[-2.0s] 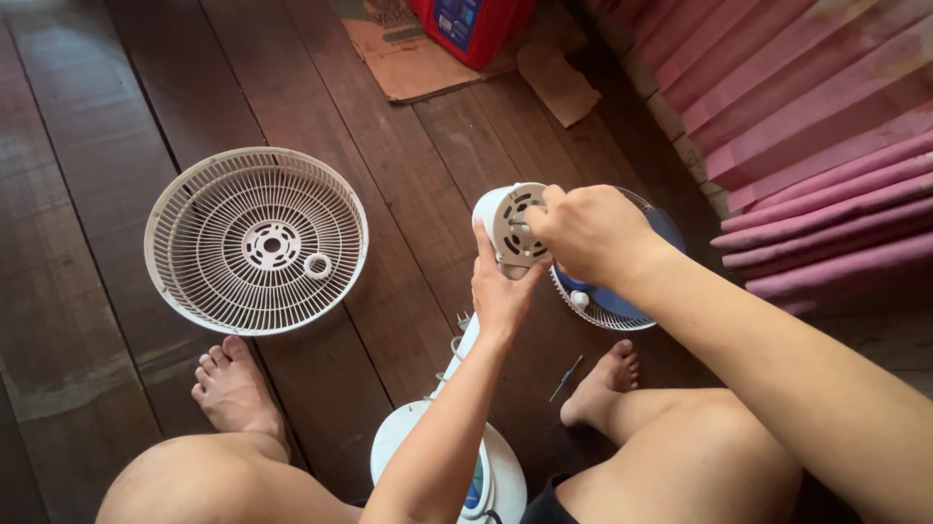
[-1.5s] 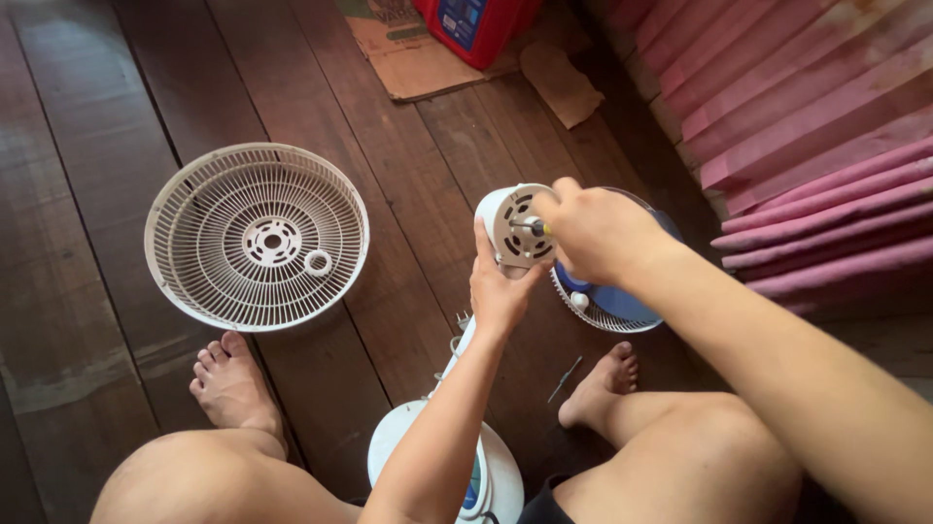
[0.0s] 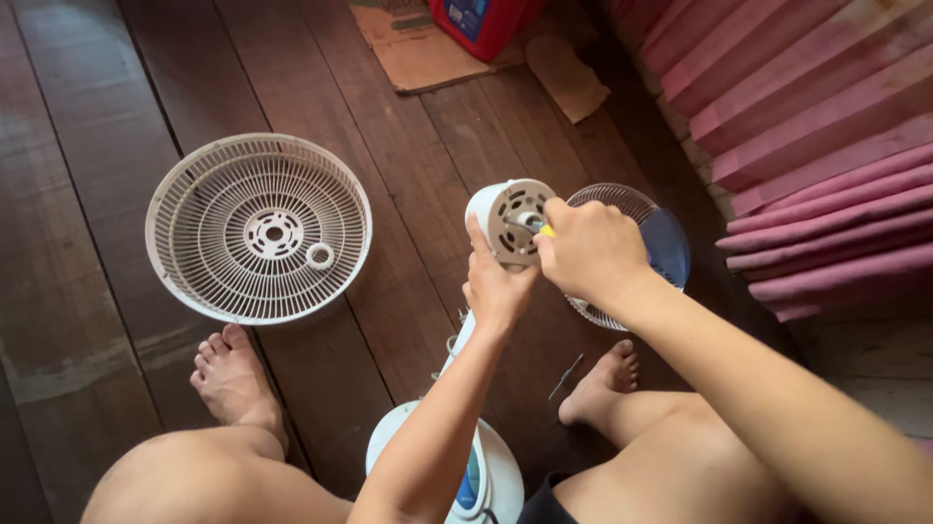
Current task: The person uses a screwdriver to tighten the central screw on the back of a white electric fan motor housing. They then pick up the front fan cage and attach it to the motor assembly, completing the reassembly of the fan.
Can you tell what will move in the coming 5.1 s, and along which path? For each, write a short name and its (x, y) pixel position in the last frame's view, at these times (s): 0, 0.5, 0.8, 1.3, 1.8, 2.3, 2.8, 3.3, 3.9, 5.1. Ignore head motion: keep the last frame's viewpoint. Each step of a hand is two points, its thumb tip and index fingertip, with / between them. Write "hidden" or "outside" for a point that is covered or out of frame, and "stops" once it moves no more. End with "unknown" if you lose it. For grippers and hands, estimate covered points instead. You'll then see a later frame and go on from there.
white fan body with motor and base: (491, 240) (501, 216) (510, 195) (498, 208) (508, 231) (496, 233) (502, 220) stops
yellow-handled screwdriver: (545, 230) (673, 242) (647, 231) (635, 251) (604, 289) (598, 289) (603, 307) (537, 330) (499, 375) (498, 361)
left hand: (544, 259)/(466, 213) (547, 230)/(448, 170) (555, 208)/(448, 136) (534, 237)/(442, 160) (535, 263)/(452, 179) (504, 286)/(446, 203) (437, 278)/(401, 230) (444, 293)/(416, 246) unknown
right hand: (538, 238)/(554, 226) (649, 234)/(649, 231) (647, 241)/(645, 228) (636, 262)/(633, 253) (599, 291)/(605, 282) (598, 299)/(595, 287) (599, 291)/(587, 286) (529, 323)/(545, 311) (489, 368)/(502, 369) (437, 365)/(439, 359)

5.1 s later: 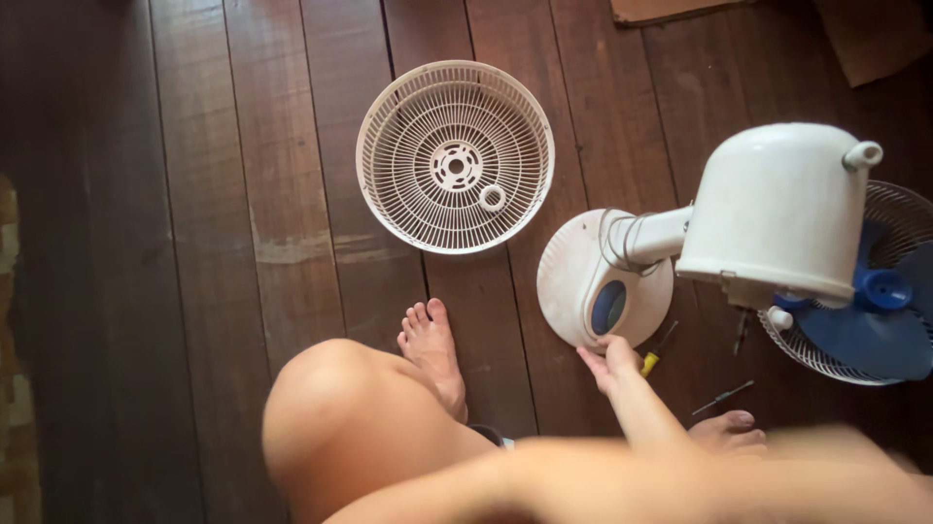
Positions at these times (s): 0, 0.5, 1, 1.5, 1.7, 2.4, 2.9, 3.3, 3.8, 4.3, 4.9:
white plastic fan cage: (455, 159) (455, 159) (457, 164) (476, 143) (508, 178) (474, 172) (484, 57) outside outside outside (773, 351)
white plastic ring nut: (493, 198) (493, 198) (493, 198) (522, 191) (556, 226) (640, 273) (598, 346) (643, 366) stops
left hand: outside (467, 225)/(441, 238) (455, 238)/(455, 238) (469, 250)/(435, 230) (503, 285)/(462, 268) (481, 286)/(442, 278) (461, 238)/(397, 218) (450, 187)/(413, 148) (585, 250)/(591, 213) (606, 307)/(599, 253) (579, 301)/(580, 272)
right hand: (597, 336)/(600, 331) (616, 319)/(621, 326) (621, 317)/(631, 307) (608, 305)/(616, 290) (581, 289)/(595, 265) (611, 281)/(635, 264) (592, 364)/(591, 330) (743, 312)/(804, 269) outside outside outside

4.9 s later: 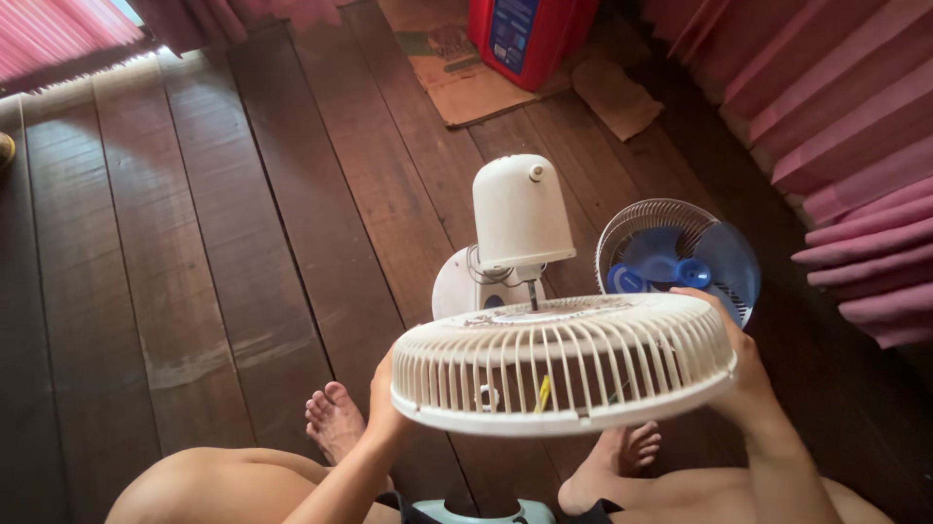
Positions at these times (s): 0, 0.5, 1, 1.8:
white plastic fan cage: (561, 357) (556, 379) (552, 381) (554, 322)
left hand: (424, 359)/(423, 335) (431, 370)/(418, 330) (431, 377)/(416, 336) (419, 334)/(416, 325)
right hand: (666, 351)/(675, 297) (680, 322)/(667, 293) (690, 329)/(668, 309) (665, 293)/(684, 273)

